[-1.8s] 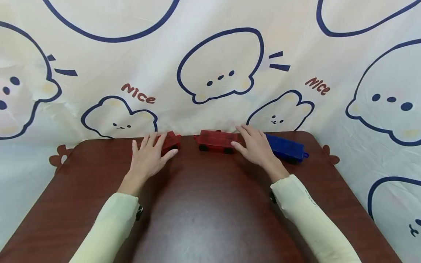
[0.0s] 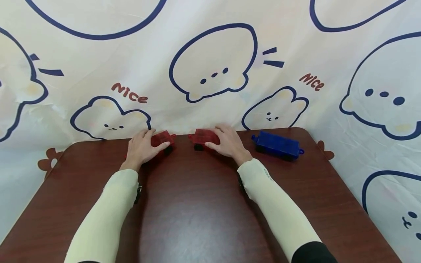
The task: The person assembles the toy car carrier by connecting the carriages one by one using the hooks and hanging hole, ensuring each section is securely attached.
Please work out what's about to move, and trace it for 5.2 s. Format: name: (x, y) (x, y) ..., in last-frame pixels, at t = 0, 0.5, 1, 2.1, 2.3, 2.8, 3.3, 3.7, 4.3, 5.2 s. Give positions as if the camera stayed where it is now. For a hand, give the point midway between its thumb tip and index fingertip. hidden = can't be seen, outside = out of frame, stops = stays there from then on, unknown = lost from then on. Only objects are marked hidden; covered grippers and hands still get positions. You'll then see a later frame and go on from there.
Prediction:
red toy carriage: (153, 145) (152, 146) (153, 146) (156, 147) (157, 147) (159, 148) (161, 148) (161, 148) (160, 151) (156, 152)
red toy carriage: (214, 140) (214, 139) (215, 143) (215, 145) (215, 146) (214, 145) (212, 146) (211, 146) (210, 147) (207, 149)
left hand: (157, 136) (158, 141) (160, 142) (164, 144) (164, 145) (166, 146) (169, 147) (168, 148) (167, 150) (165, 151)
right hand: (204, 136) (204, 139) (204, 140) (203, 142) (203, 142) (202, 143) (201, 143) (199, 143) (198, 144) (195, 146)

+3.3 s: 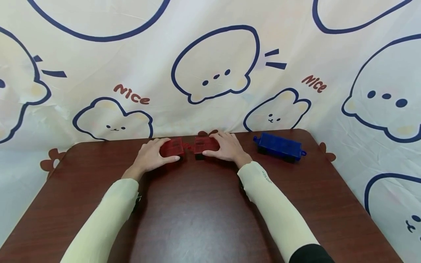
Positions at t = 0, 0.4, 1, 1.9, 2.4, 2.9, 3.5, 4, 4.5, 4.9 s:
red toy carriage: (162, 149) (163, 149) (162, 152) (158, 153) (155, 154) stops
red toy carriage: (214, 147) (212, 147) (212, 148) (209, 150) stops
left hand: (170, 148) (170, 149) (169, 151) (166, 152) (163, 152) (163, 150) (169, 146) (180, 148) (188, 146) (193, 146)
right hand: (202, 144) (201, 144) (200, 145) (197, 147) (194, 148) (193, 147) (196, 141) (205, 138) (220, 134) (230, 134)

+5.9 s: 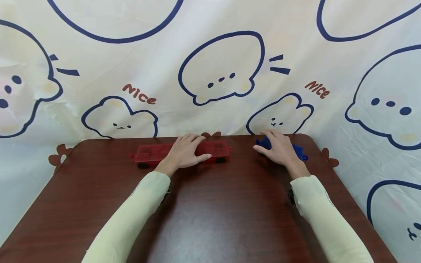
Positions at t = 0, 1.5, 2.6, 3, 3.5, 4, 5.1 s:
blue toy carriage: (282, 150) (282, 150) (273, 151) (268, 150) (263, 150) (258, 150) (256, 150)
right hand: (254, 139) (267, 145) (257, 147) (252, 147) (247, 148) (242, 149) (239, 149)

